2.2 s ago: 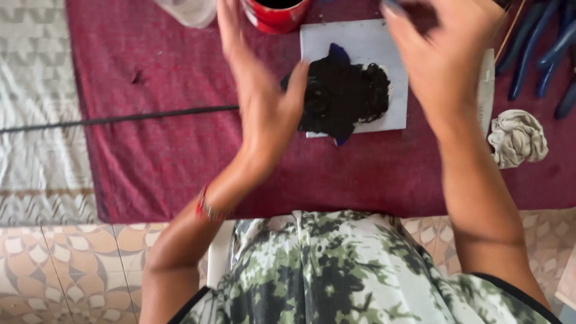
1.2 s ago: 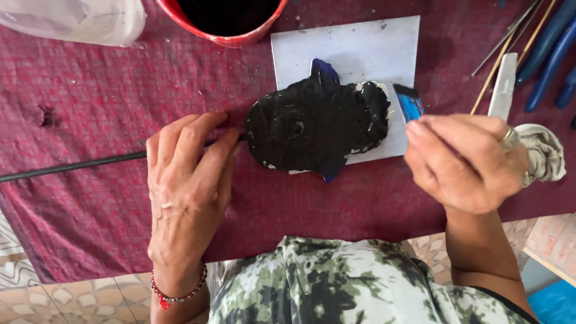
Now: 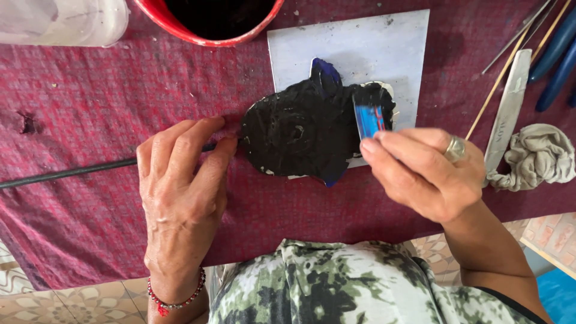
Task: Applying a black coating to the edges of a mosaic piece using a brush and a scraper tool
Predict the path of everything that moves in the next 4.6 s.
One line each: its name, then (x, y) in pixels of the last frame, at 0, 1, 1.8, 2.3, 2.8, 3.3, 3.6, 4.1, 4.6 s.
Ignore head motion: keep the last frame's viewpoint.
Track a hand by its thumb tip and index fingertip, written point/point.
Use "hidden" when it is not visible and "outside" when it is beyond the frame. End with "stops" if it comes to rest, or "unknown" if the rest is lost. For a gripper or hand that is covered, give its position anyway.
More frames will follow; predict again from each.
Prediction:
blue plastic card scraper: (369, 117) (368, 112) (389, 114) (395, 114) (382, 131) (376, 126) (375, 108) (371, 108) (401, 115)
right hand: (370, 142)/(366, 146) (371, 136)/(367, 143) (396, 139)/(385, 145) (401, 137)/(387, 138) (381, 162)/(373, 156) (382, 153)/(372, 153) (378, 128)/(374, 137) (375, 129)/(372, 139) (404, 135)/(400, 147)

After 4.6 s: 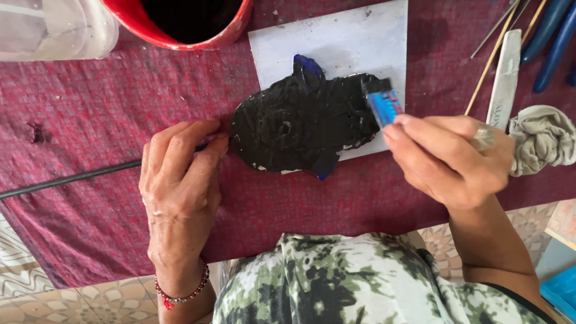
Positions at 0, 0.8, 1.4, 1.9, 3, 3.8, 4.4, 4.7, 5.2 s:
blue plastic card scraper: (384, 104) (381, 118) (402, 101) (399, 104) (380, 134) (385, 141) (382, 144) (355, 166) (345, 166)
right hand: (389, 125)/(386, 137) (380, 138)/(374, 146) (435, 116)/(428, 123) (426, 99)/(418, 113) (379, 157)/(382, 161) (388, 161)/(388, 164) (376, 169)/(374, 168) (355, 189)/(353, 189) (340, 190)/(341, 190)

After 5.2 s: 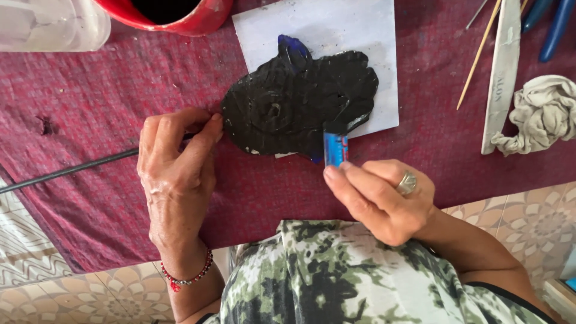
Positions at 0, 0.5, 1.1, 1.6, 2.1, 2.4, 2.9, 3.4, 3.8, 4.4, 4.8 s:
blue plastic card scraper: (336, 146) (357, 103) (352, 85) (361, 73) (367, 72) (331, 103) (356, 109) (367, 129) (323, 129) (310, 159) (408, 123)
right hand: (331, 170)/(331, 169) (345, 125)/(344, 126) (339, 111)/(339, 110) (355, 99)/(355, 100) (363, 94)/(361, 98) (344, 121)/(347, 127) (380, 126)/(376, 138) (370, 143)/(361, 147) (327, 144)/(320, 151) (311, 179)/(309, 183) (420, 140)/(423, 151)

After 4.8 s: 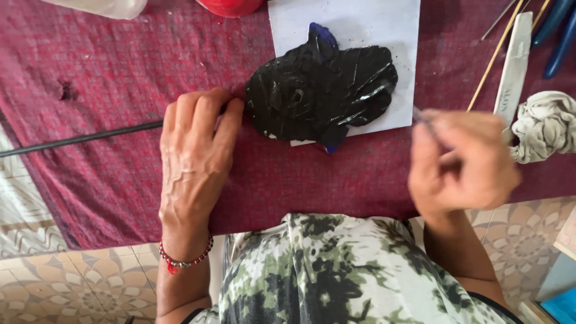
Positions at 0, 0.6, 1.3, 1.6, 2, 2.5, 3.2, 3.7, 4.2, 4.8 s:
black-coated hamsa mosaic on a rod: (320, 93) (330, 90) (334, 86) (332, 90) (328, 97) (326, 95) (321, 99) (316, 95) stops
blue plastic card scraper: (423, 120) (448, 83) (397, 136) (440, 96) (413, 74) (414, 80) (418, 66) (421, 66) (410, 67) (416, 71)
left hand: (234, 108)/(235, 97) (221, 114)/(241, 103) (223, 111)/(239, 110) (224, 116)/(237, 118) (221, 124)/(226, 127) (211, 123)/(225, 127) (213, 124)/(216, 128) (211, 123)/(214, 126) (209, 122)/(212, 126) (219, 126)/(210, 97)
right hand: (433, 137)/(435, 146) (464, 99)/(476, 101) (414, 159)/(410, 163) (474, 111)/(465, 106) (453, 76)/(440, 78) (476, 66)/(434, 74) (472, 50)/(450, 54) (517, 95)/(459, 62) (509, 52)/(463, 55) (483, 63)/(447, 61)

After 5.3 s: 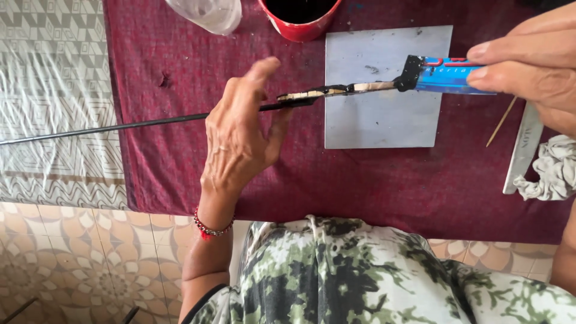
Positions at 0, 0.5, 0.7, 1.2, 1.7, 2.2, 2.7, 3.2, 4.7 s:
black-coated hamsa mosaic on a rod: (342, 90) (356, 101) (356, 100) (354, 98) (361, 95) (362, 95) (365, 96) (364, 99) (370, 100)
blue plastic card scraper: (441, 75) (443, 88) (457, 82) (466, 82) (463, 85) (470, 100) (412, 133) (433, 128) (478, 95)
left hand: (285, 101)/(268, 67) (308, 106)/(242, 63) (306, 104)/(236, 55) (303, 105)/(239, 55) (303, 102)/(253, 70) (304, 105)/(252, 77) (305, 105)/(244, 83) (304, 109)/(241, 86) (305, 109)/(247, 90)
right hand: (490, 78)/(477, 70) (490, 85)/(471, 83) (504, 86)/(483, 78) (510, 74)/(494, 85) (510, 82)/(489, 91) (520, 117)/(532, 109) (421, 149)/(407, 166) (448, 156)/(444, 143) (529, 91)/(541, 88)

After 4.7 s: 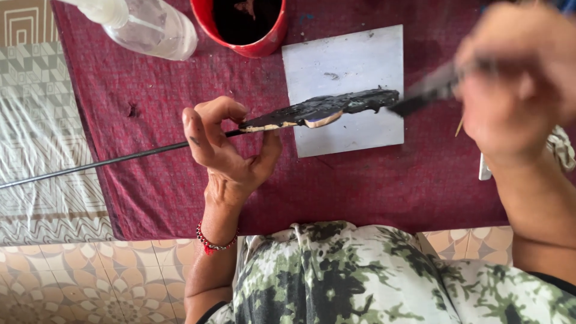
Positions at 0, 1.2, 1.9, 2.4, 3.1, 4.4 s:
blue plastic card scraper: (430, 90) (386, 67) (385, 65) (380, 69) (372, 65) hidden
right hand: (476, 82)/(486, 77) (398, 43)/(394, 19) (393, 32)/(384, 11) (382, 33)/(375, 16) (370, 29)/(376, 11) unknown

